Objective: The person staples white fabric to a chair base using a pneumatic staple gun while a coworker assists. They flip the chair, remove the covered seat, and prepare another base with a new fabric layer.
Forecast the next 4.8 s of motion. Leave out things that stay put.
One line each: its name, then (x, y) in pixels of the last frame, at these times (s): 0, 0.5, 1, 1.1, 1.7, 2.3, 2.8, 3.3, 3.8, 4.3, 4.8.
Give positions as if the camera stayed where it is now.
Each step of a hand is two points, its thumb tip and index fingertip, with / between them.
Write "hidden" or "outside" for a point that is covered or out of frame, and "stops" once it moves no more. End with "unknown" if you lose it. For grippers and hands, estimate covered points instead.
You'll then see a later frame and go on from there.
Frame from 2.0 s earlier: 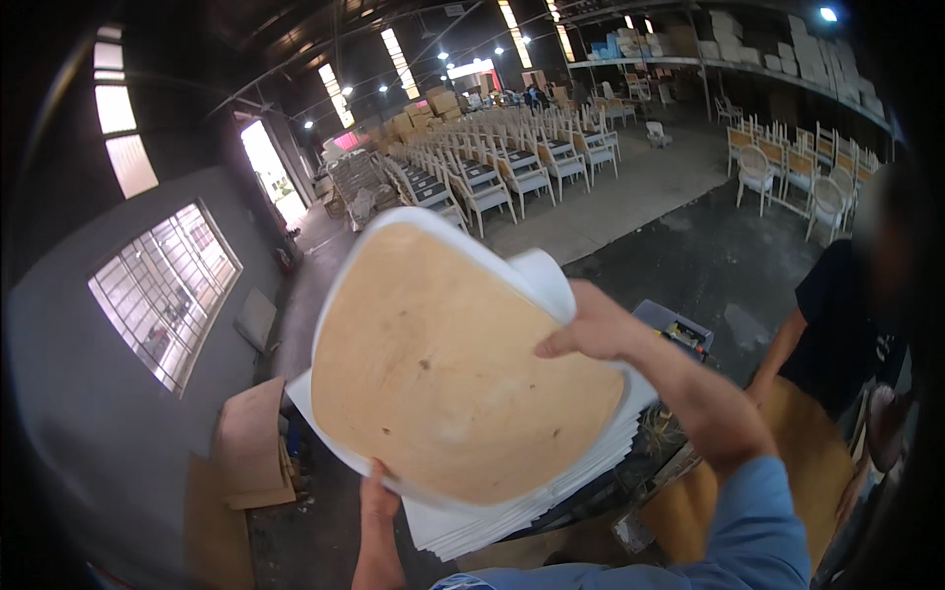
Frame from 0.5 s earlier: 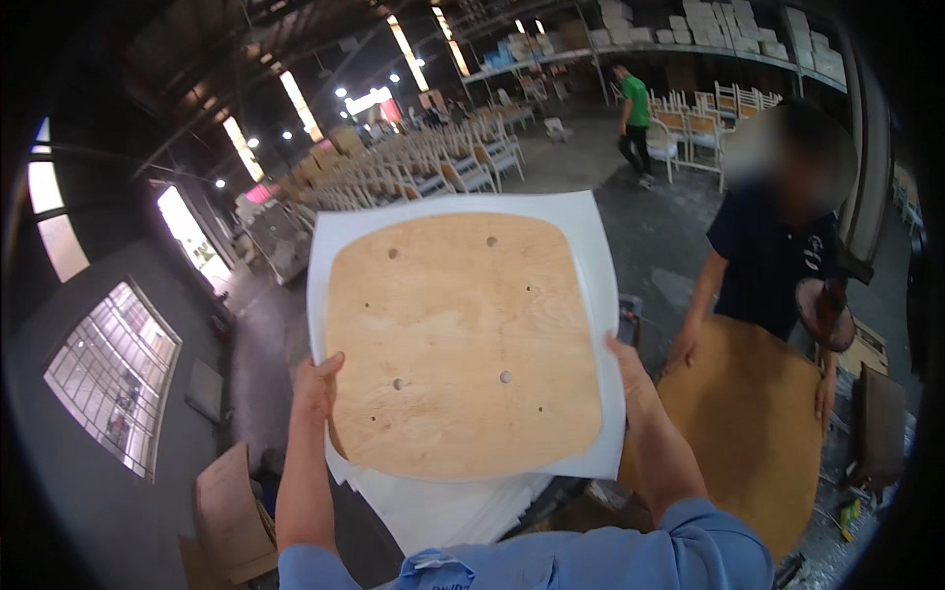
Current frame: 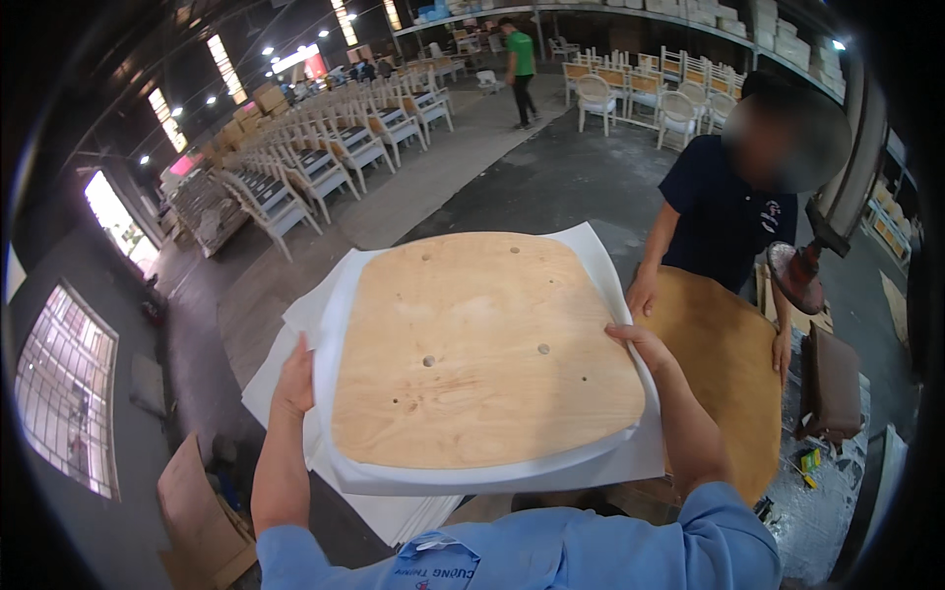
plywood seat base with white padding sheet: (484, 351) (624, 380) (702, 357) (705, 351) (706, 353) (704, 346) (705, 348) (698, 372) (692, 386) (679, 382) (685, 390)
left hand: (313, 334)/(354, 343) (463, 309)/(507, 316) (599, 274)/(627, 291) (610, 274)/(636, 292) (622, 278)/(643, 295) (583, 318)/(602, 333) (588, 347)/(595, 338) (618, 393)/(613, 387) (597, 395)/(594, 387) (586, 391)/(585, 386) (585, 359)/(581, 359)
right hand: (601, 330)/(584, 330) (724, 405)/(716, 394) (788, 380)/(769, 376) (791, 372)/(773, 368) (791, 380)/(771, 379) (783, 418)/(767, 416) (787, 418)/(768, 417) (769, 431)/(764, 430) (752, 441)/(751, 440) stops

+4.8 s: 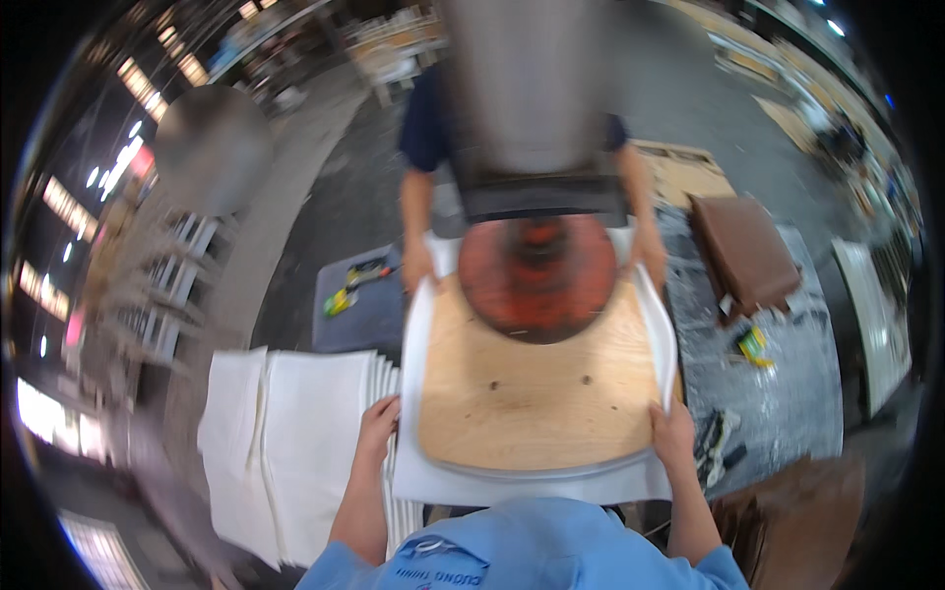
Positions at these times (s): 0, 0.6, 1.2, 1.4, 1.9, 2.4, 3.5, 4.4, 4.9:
left hand: (399, 397)/(402, 392) (409, 390)/(407, 392) (406, 387)/(407, 392) (405, 424)/(404, 431) (403, 408)/(401, 399) (400, 414)/(402, 424) (401, 410)/(394, 409) (403, 403)/(384, 380) (438, 394)/(428, 370)
right hand: (652, 403)/(662, 391) (658, 403)/(659, 392) (649, 409)/(665, 401) (632, 432)/(667, 410) (637, 427)/(667, 403) (646, 428)/(665, 405) (669, 412)/(668, 411) (662, 390)/(675, 362) (649, 392)/(658, 365)

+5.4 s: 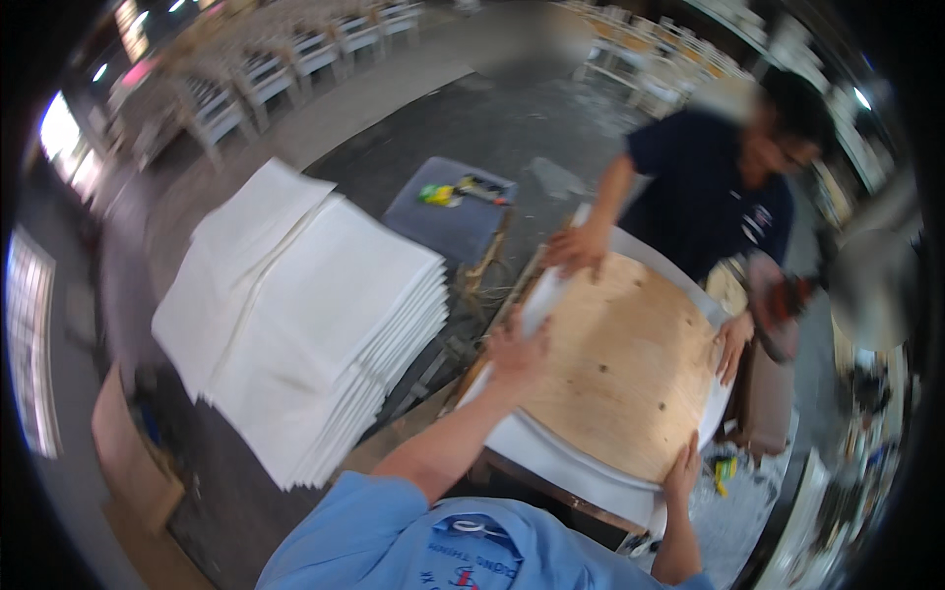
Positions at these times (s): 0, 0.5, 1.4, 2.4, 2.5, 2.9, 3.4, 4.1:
left hand: (546, 340)/(548, 316) (562, 342)/(560, 317) (538, 341)/(539, 317) (544, 330)/(534, 297) (543, 332)/(534, 299) (565, 343)/(560, 343) (587, 386)/(582, 394) (569, 364)/(583, 339)
right hand: (686, 444)/(698, 427) (696, 439)/(708, 422) (679, 435)/(696, 428) (677, 431)/(692, 420) (675, 431)/(691, 420) (672, 432)/(691, 419) (609, 400)/(610, 397) (633, 426)/(651, 408)

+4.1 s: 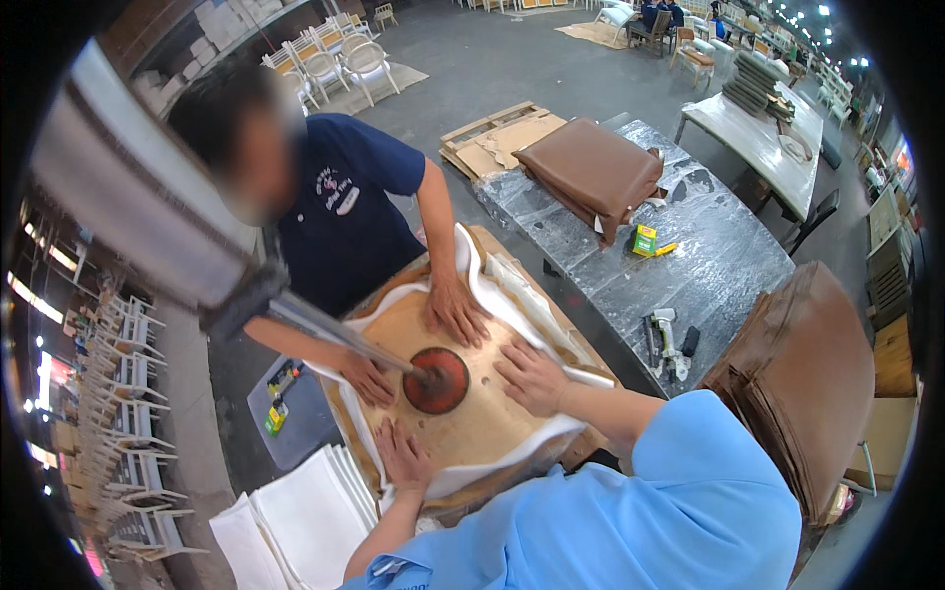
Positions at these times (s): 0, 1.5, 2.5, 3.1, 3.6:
pneumatic staple gun: (664, 342) (659, 341) (656, 461) (651, 454) (643, 467)
left hand: (415, 432)/(397, 411) (554, 424)/(548, 414) (489, 506)/(478, 492) (494, 472)/(481, 457) (512, 468)/(501, 453)
right hand: (507, 390)/(498, 363) (654, 345)/(668, 337) (652, 439)/(660, 431) (640, 436)/(647, 419) (634, 450)/(640, 434)

